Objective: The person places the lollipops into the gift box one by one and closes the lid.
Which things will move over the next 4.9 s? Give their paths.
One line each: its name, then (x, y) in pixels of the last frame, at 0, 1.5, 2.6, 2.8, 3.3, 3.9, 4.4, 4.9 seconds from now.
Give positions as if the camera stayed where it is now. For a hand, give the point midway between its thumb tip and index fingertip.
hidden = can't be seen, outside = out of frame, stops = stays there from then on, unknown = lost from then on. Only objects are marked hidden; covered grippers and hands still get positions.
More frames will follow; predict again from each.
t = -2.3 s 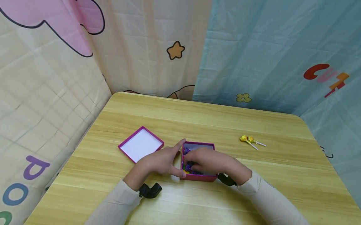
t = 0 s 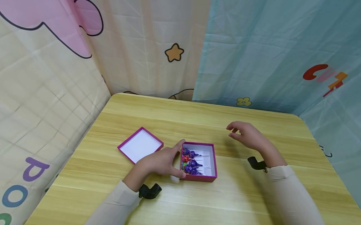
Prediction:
yellow lollipop: hidden (243, 139) (223, 143) (218, 145) (207, 148) (197, 153) (191, 159) (189, 161)
right hand: (228, 133) (241, 139) (220, 145) (214, 146) (203, 149) (194, 155) (188, 161) (185, 164)

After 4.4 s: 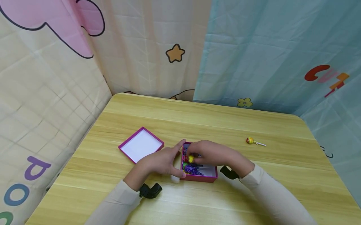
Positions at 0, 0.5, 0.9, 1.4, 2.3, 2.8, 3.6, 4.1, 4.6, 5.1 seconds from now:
yellow lollipop with red markings: (252, 141) (252, 141) (252, 141) (252, 141) hidden hidden (251, 141) (250, 140) (242, 137) (234, 138)
right hand: (188, 161) (186, 164) (186, 164) (185, 163) (217, 139) (238, 136) (248, 141) (247, 142) (239, 140) (232, 141)

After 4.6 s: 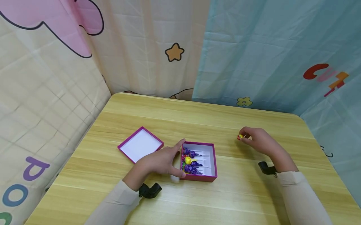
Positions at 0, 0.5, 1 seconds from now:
yellow lollipop with red markings: (241, 137) (234, 138) (224, 141)
right hand: (239, 139) (232, 140) (221, 143)

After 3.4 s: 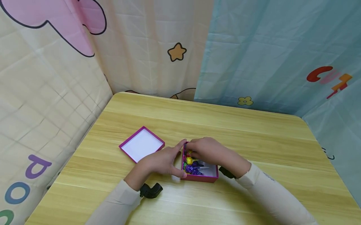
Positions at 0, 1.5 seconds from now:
left hand: (186, 157) (173, 147)

